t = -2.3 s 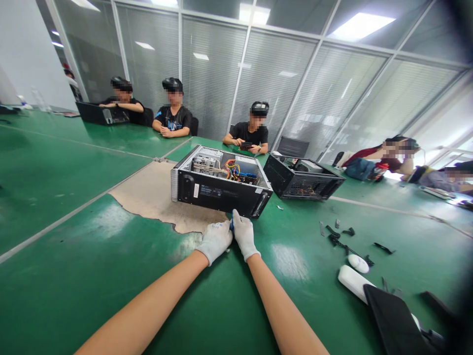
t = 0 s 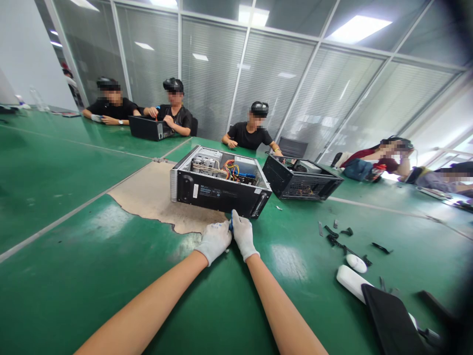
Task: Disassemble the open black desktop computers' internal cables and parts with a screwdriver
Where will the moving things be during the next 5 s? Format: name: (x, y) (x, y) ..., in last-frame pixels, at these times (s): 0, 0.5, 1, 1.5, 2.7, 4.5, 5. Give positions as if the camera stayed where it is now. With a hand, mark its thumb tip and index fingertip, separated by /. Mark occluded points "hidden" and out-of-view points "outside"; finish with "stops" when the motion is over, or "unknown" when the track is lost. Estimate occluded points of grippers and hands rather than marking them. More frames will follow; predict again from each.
open black desktop computer with silver frame: (220, 183) (220, 183) (220, 183) (220, 183) (218, 185) (215, 202) (213, 218)
right hand: (232, 216)/(232, 215) (235, 221)/(233, 212) (235, 221)/(233, 212) (235, 221)/(233, 212) (224, 185)/(224, 193) (196, 200)/(216, 205) (197, 228)/(214, 232)

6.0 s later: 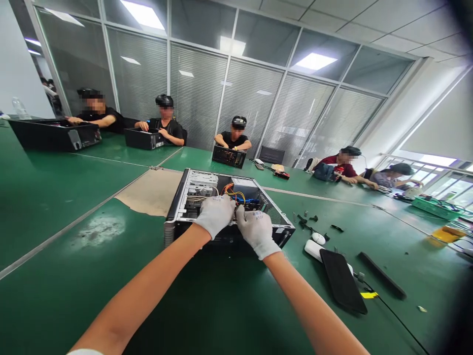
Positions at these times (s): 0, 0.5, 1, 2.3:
open black desktop computer with silver frame: (225, 216) (222, 216) (214, 211) (216, 207)
right hand: (239, 214)/(238, 213) (236, 211)/(240, 225) (235, 211)/(240, 229) (236, 209)/(237, 224)

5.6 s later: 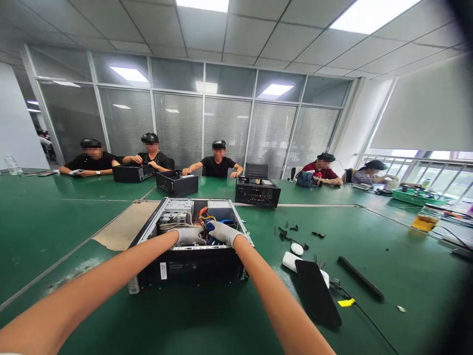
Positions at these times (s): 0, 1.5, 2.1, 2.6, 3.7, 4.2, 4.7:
left hand: (206, 239)/(205, 237) (203, 221)/(203, 216) (203, 223)/(203, 219) (199, 221)/(200, 215) (199, 218)/(203, 209) (206, 227)/(206, 214) (204, 225)/(206, 213)
right hand: (210, 233)/(206, 230) (204, 220)/(205, 219) (205, 221)/(204, 221) (201, 221)/(200, 221) (204, 221)/(200, 218) (208, 215)/(206, 216) (205, 217)/(203, 217)

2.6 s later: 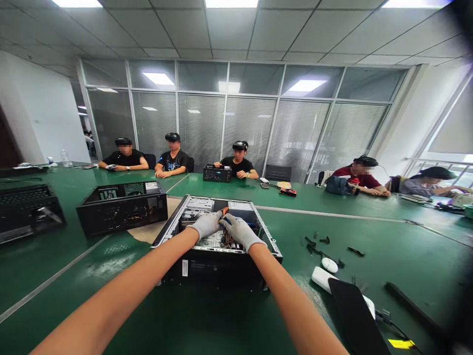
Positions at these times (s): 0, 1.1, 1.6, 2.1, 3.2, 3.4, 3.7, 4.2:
left hand: (219, 222)/(220, 216) (219, 219)/(224, 210) (226, 230)/(227, 216) (225, 227)/(226, 215) (222, 223)/(225, 216) (217, 220)/(225, 220) (215, 220)/(225, 215) (226, 209)/(228, 204)

